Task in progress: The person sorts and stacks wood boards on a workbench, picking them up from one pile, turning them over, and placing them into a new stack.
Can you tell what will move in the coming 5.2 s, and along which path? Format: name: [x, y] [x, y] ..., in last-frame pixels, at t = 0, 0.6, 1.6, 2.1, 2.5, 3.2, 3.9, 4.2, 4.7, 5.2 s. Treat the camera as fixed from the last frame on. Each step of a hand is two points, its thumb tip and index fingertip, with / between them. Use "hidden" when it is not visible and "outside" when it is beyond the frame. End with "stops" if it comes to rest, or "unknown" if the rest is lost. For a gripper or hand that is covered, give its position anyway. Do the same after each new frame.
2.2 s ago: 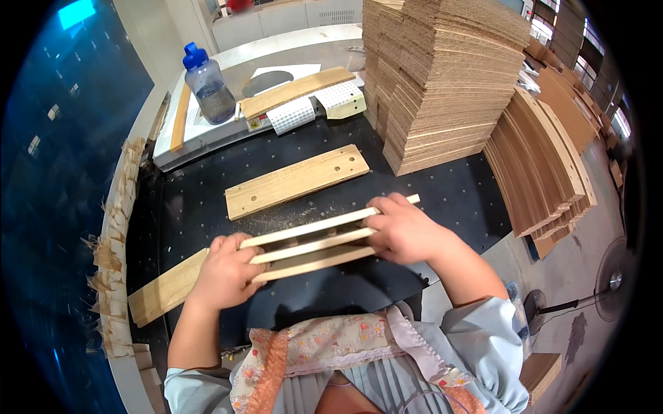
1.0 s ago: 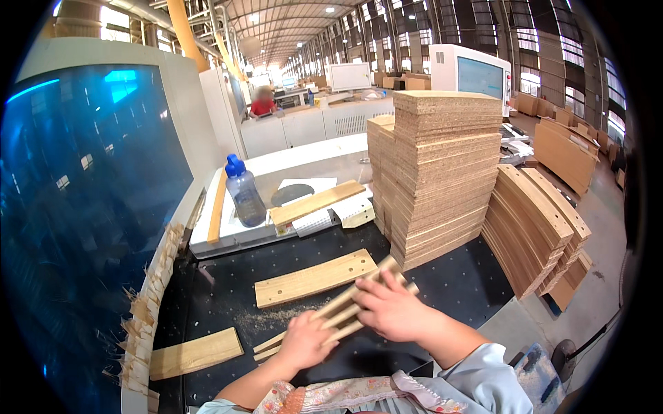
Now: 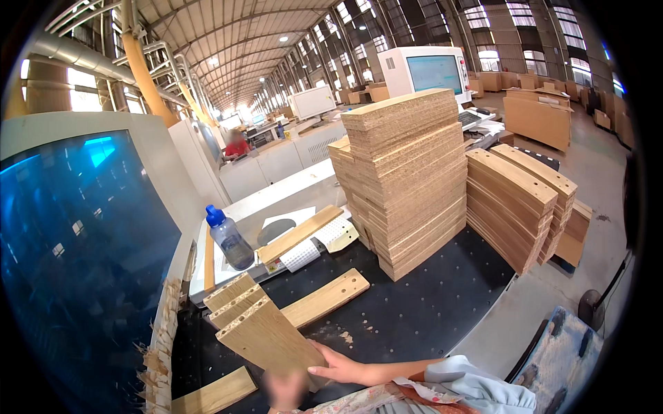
bunch of three drilled wooden boards: [267, 334] [263, 336] [262, 341] [272, 337] [255, 357] [233, 353] [234, 365] [312, 383] [324, 386] [316, 336]
left hand: [299, 371]/[289, 359] [302, 371]/[296, 365] [291, 370]/[278, 358] [300, 373]/[288, 357] [250, 375]/[247, 367] [273, 378]/[267, 370] [261, 382]/[263, 378] [307, 404]/[311, 395] outside/[313, 402] [303, 366]/[308, 352]
right hand: [310, 369]/[310, 340] [312, 371]/[310, 345] [297, 369]/[294, 331] [304, 370]/[298, 335] [320, 401]/[296, 387] [293, 392]/[292, 358] [306, 386]/[299, 352] [362, 381]/[338, 357] [366, 376]/[353, 371] [358, 329]/[345, 321]

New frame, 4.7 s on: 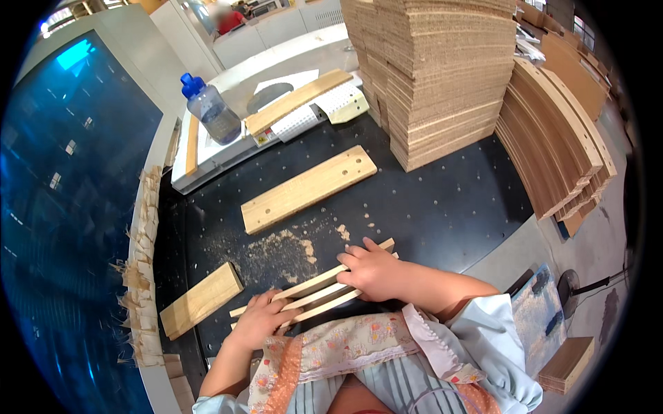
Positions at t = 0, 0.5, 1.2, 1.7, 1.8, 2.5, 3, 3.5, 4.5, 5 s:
bunch of three drilled wooden boards: [314, 291] [310, 226] [321, 258] [320, 262] [303, 260] [288, 212] [284, 211] [309, 209] [348, 187] [364, 177]
left hand: [287, 325]/[301, 309] [293, 263]/[300, 245] [298, 302]/[303, 286] [286, 297]/[289, 284] [258, 288]/[258, 276] [296, 251]/[284, 218] [312, 258]/[296, 223] [328, 253]/[310, 221] [357, 232]/[340, 206] [368, 228]/[353, 212]
right hand: [361, 286]/[348, 277] [359, 223]/[346, 212] [342, 277]/[330, 273] [330, 281]/[327, 275] [324, 279]/[323, 270] [317, 266]/[311, 249] [322, 266]/[315, 247] [344, 259]/[347, 223] [358, 236]/[367, 213] [372, 231]/[373, 210]

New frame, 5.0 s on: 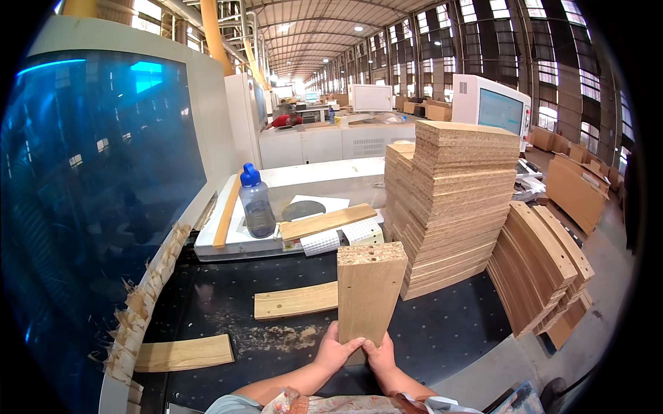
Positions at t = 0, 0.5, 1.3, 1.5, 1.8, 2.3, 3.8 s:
bunch of three drilled wooden boards: [368, 296] [380, 295] [324, 290] [296, 290] [261, 293] [280, 304] [589, 222]
left hand: [362, 336]/[352, 322] [368, 339]/[359, 323] [313, 313]/[343, 312] [318, 310]/[331, 319] [298, 309]/[314, 317] [276, 332]/[291, 293] [397, 402]/[426, 379]
right hand: [365, 339]/[368, 324] [364, 346]/[377, 326] [351, 375]/[351, 340] [339, 389]/[340, 339] [322, 390]/[329, 335] [333, 375]/[338, 331] [587, 286]/[605, 255]

